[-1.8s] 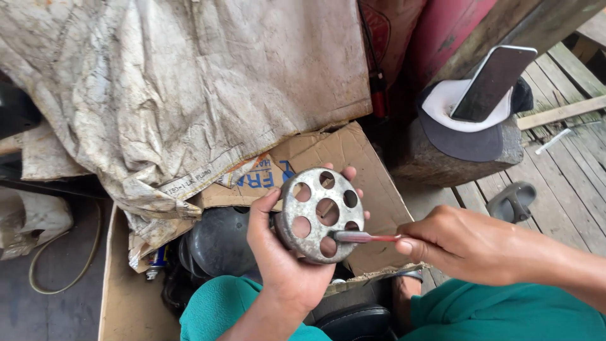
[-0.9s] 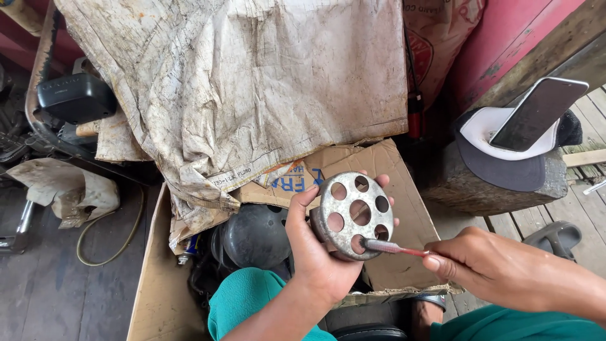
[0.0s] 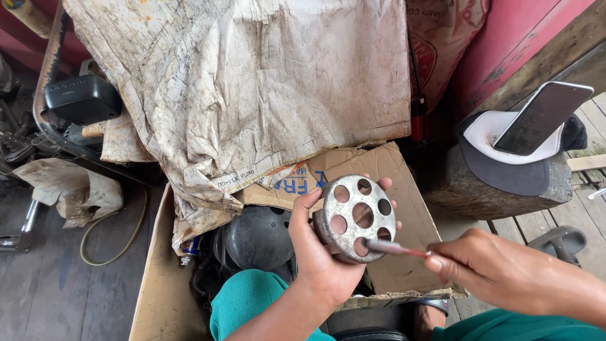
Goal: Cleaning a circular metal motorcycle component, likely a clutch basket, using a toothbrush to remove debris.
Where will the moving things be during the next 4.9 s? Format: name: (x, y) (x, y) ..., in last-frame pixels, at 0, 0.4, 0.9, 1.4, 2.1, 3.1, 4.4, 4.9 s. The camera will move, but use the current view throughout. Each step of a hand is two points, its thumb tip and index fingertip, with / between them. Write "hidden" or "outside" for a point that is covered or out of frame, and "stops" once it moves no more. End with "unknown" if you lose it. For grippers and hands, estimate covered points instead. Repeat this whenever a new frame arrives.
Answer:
red toothbrush: (415, 253) (414, 243) (414, 253) (419, 228) (412, 243) (410, 251) (413, 228) (410, 250)
right hand: (426, 264)/(466, 278) (426, 252)/(447, 275) (424, 265)/(453, 282) (429, 236)/(446, 261) (423, 257)/(440, 281) (421, 262)/(462, 279) (425, 239)/(443, 265) (419, 262)/(463, 273)

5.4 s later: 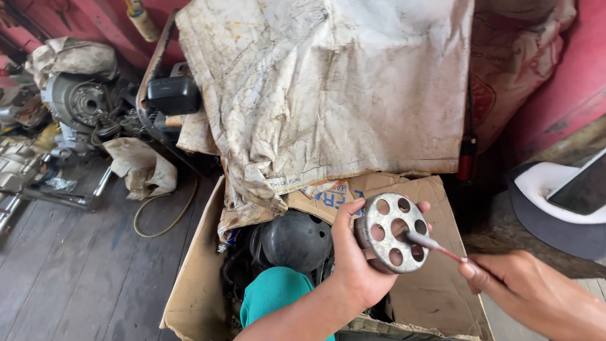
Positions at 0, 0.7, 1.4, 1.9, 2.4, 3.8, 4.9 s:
round metal clutch basket with holes: (394, 232) (396, 232) (399, 237) (401, 234) (395, 233) (394, 233) (455, 209)
red toothbrush: (452, 256) (462, 258) (452, 276) (444, 290) (446, 261) (462, 260) (510, 198)
left hand: (365, 201)/(401, 202) (368, 199)/(404, 204) (370, 205)/(415, 208) (370, 204)/(414, 203) (365, 202)/(407, 204) (366, 203)/(400, 200) (390, 213)/(410, 205)
right hand: (463, 267)/(480, 295) (470, 269)/(485, 302) (466, 289)/(478, 312) (460, 302)/(484, 318) (457, 276)/(475, 291) (472, 278)/(487, 299) (497, 215)/(496, 228)

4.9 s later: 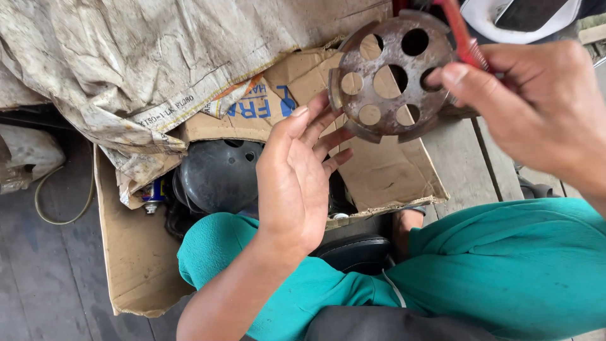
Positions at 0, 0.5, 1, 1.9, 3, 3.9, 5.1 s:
round metal clutch basket with holes: (390, 78) (359, 111) (319, 138) (309, 135) (252, 133) (291, 138) (323, 159)
red toothbrush: (461, 36) (437, 62) (381, 100) (403, 138) (396, 154) (378, 161) (392, 196)
left hand: (301, 116)/(333, 91) (277, 102)/(330, 80) (251, 112)/(324, 85) (254, 100)/(289, 129) (163, 126)/(237, 43) (214, 123)/(293, 59) (286, 146)/(350, 82)
right hand: (445, 68)/(444, 87) (426, 89)/(411, 118) (378, 133)/(422, 169) (437, 142)/(424, 130) (429, 160)/(425, 158) (412, 165)/(414, 165) (424, 191)/(430, 179)

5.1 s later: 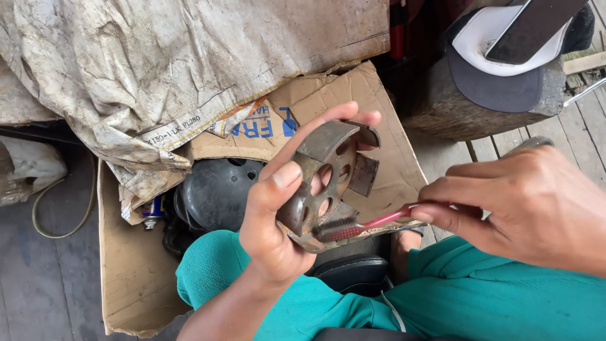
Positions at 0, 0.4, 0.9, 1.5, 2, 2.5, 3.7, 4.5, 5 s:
round metal clutch basket with holes: (327, 183) (334, 183) (343, 181) (363, 181) (364, 183) (343, 184) (333, 186) (277, 205) (253, 222)
red toothbrush: (390, 218) (404, 181) (410, 182) (424, 170) (427, 166) (422, 163) (422, 178) (406, 248) (393, 310)
left hand: (294, 171)/(352, 113) (314, 175)/(360, 115) (335, 173)/(361, 118) (376, 181)/(382, 130) (372, 181)/(381, 132) (331, 166)/(363, 116) (309, 164)/(353, 118) (255, 181)/(276, 170) (264, 177)/(298, 185)
right hand: (421, 214)/(427, 202) (436, 188)/(429, 168) (436, 195)/(433, 175) (445, 196)/(437, 154) (449, 185)/(447, 156) (453, 174)/(453, 154) (450, 183)/(465, 172) outside (456, 326)/(456, 299)

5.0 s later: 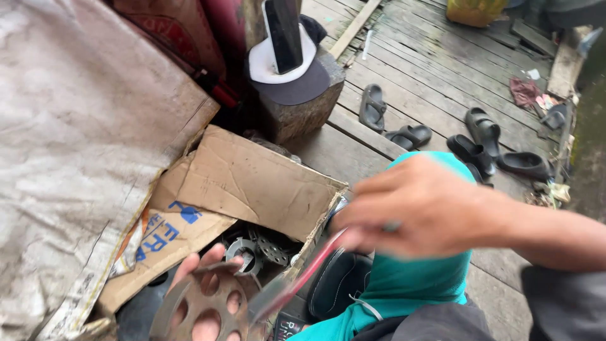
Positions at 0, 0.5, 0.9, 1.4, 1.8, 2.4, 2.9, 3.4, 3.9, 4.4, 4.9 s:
round metal clutch basket with holes: (208, 308) (242, 268) (271, 244) (262, 239) (252, 232) (259, 228) (255, 224) (253, 224) (251, 225) (245, 243) (248, 232)
red toothbrush: (311, 270) (294, 237) (311, 218) (303, 209) (292, 206) (289, 209) (292, 207) (290, 191) (289, 186) (287, 207) (292, 207)
left hand: (190, 266)/(223, 248) (236, 273)/(236, 231) (292, 252)/(274, 212) (252, 239)/(254, 215) (249, 232)/(250, 205) (251, 234)/(257, 204) (247, 232)/(251, 199) (234, 223)/(251, 191) (229, 225)/(247, 191) (242, 251)/(239, 213) (220, 231)/(242, 193)
right hand: (342, 245)/(341, 229) (304, 235)/(345, 202) (321, 205)/(354, 184) (312, 206)/(339, 179) (298, 197)/(334, 168) (299, 202)/(329, 174) (300, 201)/(329, 174) (300, 180)/(326, 162) (299, 173)/(325, 157) (297, 196)/(316, 181) (302, 192)/(323, 179)

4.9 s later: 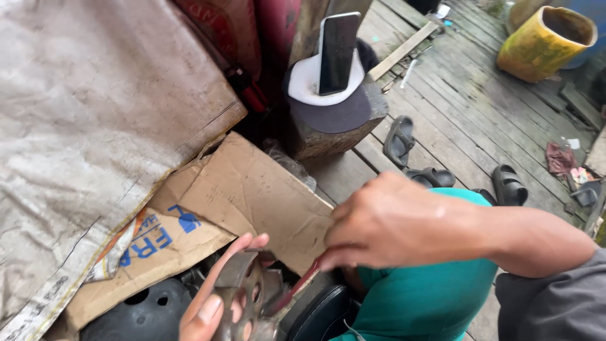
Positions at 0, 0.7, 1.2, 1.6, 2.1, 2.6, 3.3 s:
round metal clutch basket with holes: (246, 296) (244, 302) (227, 302) (221, 300) (214, 301) (214, 304) (204, 306)
red toothbrush: (305, 278) (300, 272) (298, 253) (304, 284) (292, 278) (298, 282) (290, 259)
left hand: (214, 295)/(250, 239) (223, 295)/(249, 239) (188, 300)/(228, 238) (175, 295)/(224, 236) (155, 298)/(216, 237) (155, 303)/(226, 238) (142, 304)/(209, 236)
right hand: (320, 266)/(347, 250) (319, 264)/(336, 251) (320, 253)/(336, 241) (327, 276)/(337, 263) (318, 272)/(331, 257) (323, 279)/(334, 263) (329, 255)/(317, 233)

